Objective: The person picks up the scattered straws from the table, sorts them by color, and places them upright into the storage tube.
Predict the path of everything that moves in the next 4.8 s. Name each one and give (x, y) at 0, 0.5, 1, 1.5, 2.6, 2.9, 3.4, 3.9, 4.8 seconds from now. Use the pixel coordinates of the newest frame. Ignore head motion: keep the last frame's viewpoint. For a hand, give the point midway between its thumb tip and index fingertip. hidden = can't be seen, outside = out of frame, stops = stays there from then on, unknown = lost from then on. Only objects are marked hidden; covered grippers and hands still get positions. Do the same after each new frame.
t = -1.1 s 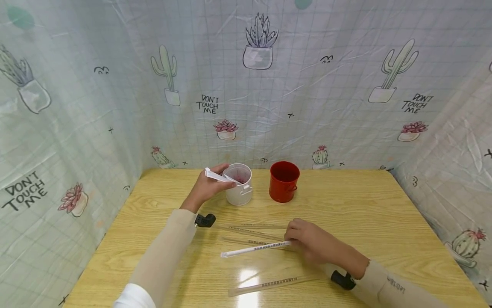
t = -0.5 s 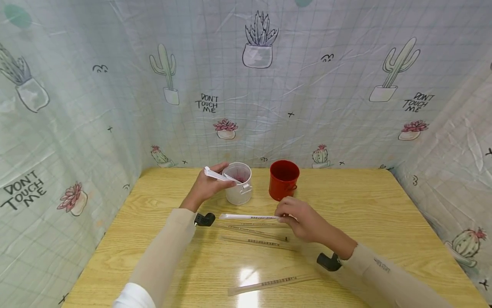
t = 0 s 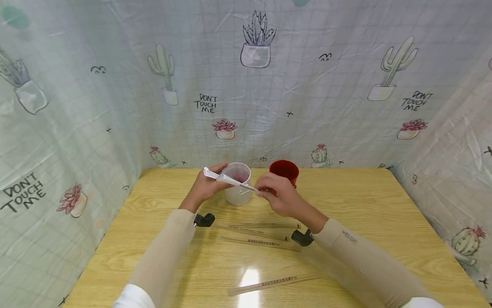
white paper-wrapped straw: (240, 184) (231, 164) (224, 170) (224, 178) stops
brown paper-wrapped straw: (260, 225) (260, 225) (260, 225) (260, 225) (260, 225) (260, 225) (260, 225) (260, 225) (278, 227)
left hand: (229, 173) (230, 173) (231, 174) (227, 173) (232, 208) (252, 204) (271, 185) (274, 169) (279, 164)
right hand: (254, 195) (239, 177) (235, 183) (242, 185) (289, 222) (293, 224) (291, 224) (285, 224) (287, 229)

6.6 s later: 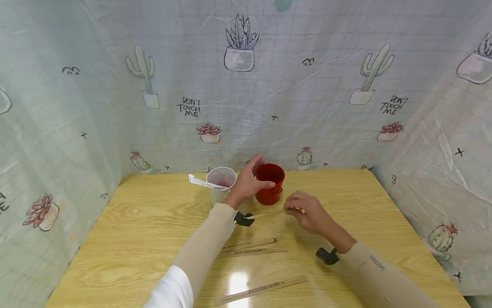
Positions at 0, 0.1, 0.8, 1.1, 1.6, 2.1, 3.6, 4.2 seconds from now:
brown paper-wrapped straw: (271, 213) (271, 210) (279, 154) (266, 153) (256, 175) stops
brown paper-wrapped straw: (248, 245) (248, 245) (248, 245) (248, 245) (248, 245) (248, 245) (256, 238) (266, 205)
right hand: (284, 213) (284, 210) (274, 176) (267, 176) (269, 183) (265, 226) (280, 233) (281, 203)

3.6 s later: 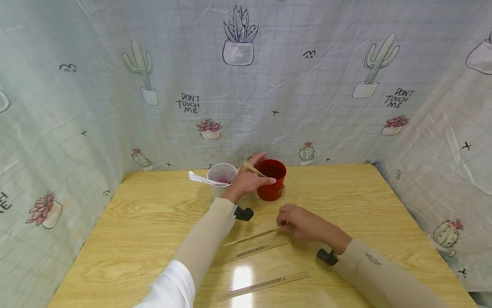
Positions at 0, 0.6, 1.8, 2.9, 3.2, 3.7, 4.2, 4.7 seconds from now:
brown paper-wrapped straw: (254, 236) (263, 201) (264, 170) hidden hidden hidden hidden hidden
brown paper-wrapped straw: (251, 252) (251, 252) (251, 252) (251, 252) (249, 252) (249, 256) (252, 252) (256, 235)
right hand: (281, 230) (282, 200) (270, 177) (269, 237) (268, 244) (268, 247) (274, 245) (283, 228)

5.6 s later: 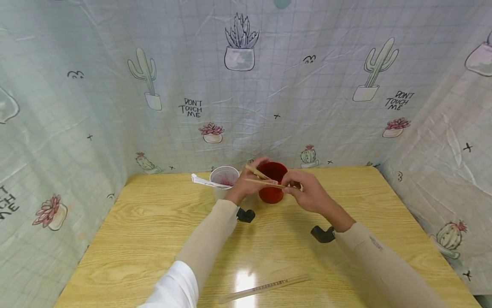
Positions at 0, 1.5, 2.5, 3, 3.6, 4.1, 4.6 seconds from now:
brown paper-wrapped straw: (264, 287) (264, 287) (263, 288) (263, 295) (264, 275) (264, 231) (275, 158)
right hand: (281, 191) (276, 190) (278, 279) (282, 287) (286, 270) (286, 229) (278, 173)

